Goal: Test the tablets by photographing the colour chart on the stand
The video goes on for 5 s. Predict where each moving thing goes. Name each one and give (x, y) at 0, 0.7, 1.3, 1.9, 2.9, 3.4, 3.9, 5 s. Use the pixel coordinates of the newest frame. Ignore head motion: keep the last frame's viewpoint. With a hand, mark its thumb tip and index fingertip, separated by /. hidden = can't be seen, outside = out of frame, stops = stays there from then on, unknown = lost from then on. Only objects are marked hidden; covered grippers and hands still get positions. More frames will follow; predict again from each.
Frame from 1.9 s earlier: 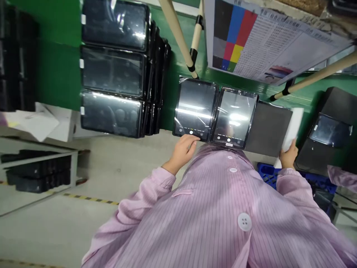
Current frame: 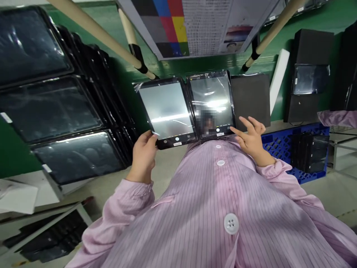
black tablet: (166, 112) (154, 118) (183, 77) (190, 84) (173, 140) (153, 132) (163, 130) (163, 130)
black tablet: (212, 104) (212, 104) (212, 104) (212, 104) (212, 104) (212, 104) (212, 104) (191, 103)
left hand: (155, 133)/(157, 130) (132, 131)/(137, 119) (162, 126)/(146, 105) (201, 129)/(150, 114) (151, 140)/(137, 122) (133, 131)/(126, 116) (154, 134)/(144, 123) (189, 142)/(155, 116)
right hand: (234, 134)/(230, 128) (221, 123)/(213, 115) (228, 95)/(202, 82) (220, 102)/(201, 81) (203, 142)/(199, 98) (229, 101)/(230, 61) (238, 99)/(234, 88) (221, 126)/(212, 92)

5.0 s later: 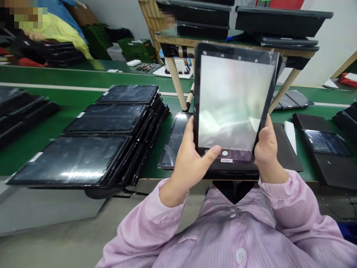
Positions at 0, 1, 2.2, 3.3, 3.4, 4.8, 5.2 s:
black tablet: (234, 104) (226, 103) (238, 141) (234, 142) stops
left hand: (218, 149)/(196, 116) (226, 158)/(190, 120) (222, 136)/(218, 123) (200, 124)/(206, 123) (203, 123)/(207, 123) (192, 116)/(196, 118) (200, 121)/(202, 123)
right hand: (264, 122)/(250, 107) (264, 118)/(231, 113) unknown

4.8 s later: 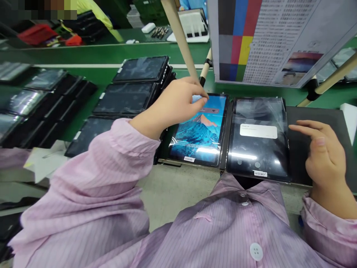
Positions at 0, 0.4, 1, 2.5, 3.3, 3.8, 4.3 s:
left hand: (205, 98)/(211, 101) (215, 105)/(218, 107) (228, 104)/(230, 108) (229, 105)/(231, 103) (187, 125)/(199, 121) (202, 132)/(211, 131) (212, 169)/(233, 155)
right hand: (318, 137)/(291, 126) (326, 136)/(297, 125) (325, 136)/(298, 126) (312, 139)/(292, 127) (306, 140)/(287, 127) (296, 144)/(276, 133) outside/(341, 126)

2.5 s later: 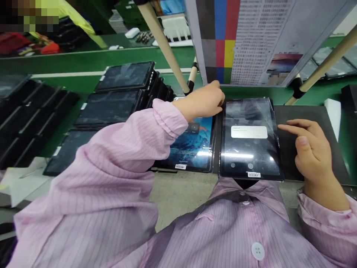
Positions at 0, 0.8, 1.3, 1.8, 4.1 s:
left hand: (218, 107)/(219, 106) (175, 131)/(188, 126) (192, 137)/(201, 135) (203, 175)/(222, 160) unknown
right hand: (298, 136)/(279, 126) (292, 137)/(275, 126) (283, 142)/(265, 133) (353, 141)/(324, 121) outside

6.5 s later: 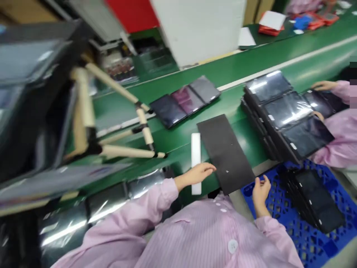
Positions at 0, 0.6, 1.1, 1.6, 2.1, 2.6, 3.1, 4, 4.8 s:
white foam strip: (196, 162) (196, 162) (196, 162) (196, 162) (196, 162) (196, 162) (196, 162) (203, 152) (183, 166)
black foam sheet: (225, 153) (217, 148) stops
black tablet: (148, 185) (134, 203) (142, 198) stops
left hand: (216, 168)/(217, 168) (76, 244)/(86, 237) (90, 204)/(86, 193) (91, 194)/(87, 190) (128, 183)/(129, 175) (129, 186)/(124, 175) (117, 253)/(114, 235) (80, 226)/(72, 211) outside/(106, 254)
right hand: (258, 173)/(261, 171) (158, 179)/(168, 164) (157, 173)/(173, 158) unknown

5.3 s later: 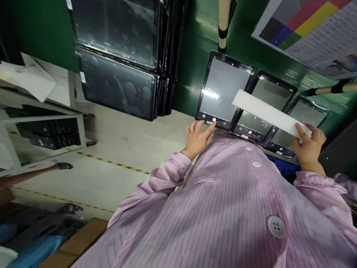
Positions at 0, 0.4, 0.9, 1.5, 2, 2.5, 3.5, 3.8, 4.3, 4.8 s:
white foam strip: (272, 115) (273, 117) (272, 118) (264, 116) (273, 123) (279, 127) (321, 129) stops
black tablet: (298, 125) (298, 125) (298, 125) (298, 125) (298, 125) (298, 125) (292, 130) (294, 131) (297, 131) (298, 134)
left hand: (211, 134)/(214, 124) (212, 133)/(213, 123) (226, 139)/(230, 130) (239, 142)/(246, 135) (256, 149)/(265, 146) (264, 155)/(270, 151) (246, 143)/(252, 136) (232, 141)/(236, 133) (217, 129)/(217, 120) (198, 92)/(199, 93)
right hand: (295, 137)/(295, 126) (295, 137)/(295, 126) (293, 138)/(292, 126) (290, 139)/(288, 126) (300, 146)/(296, 132) (303, 146)/(299, 133) (287, 148)/(290, 138) (283, 151)/(292, 139) (286, 149)/(292, 140) (297, 146)/(299, 139)

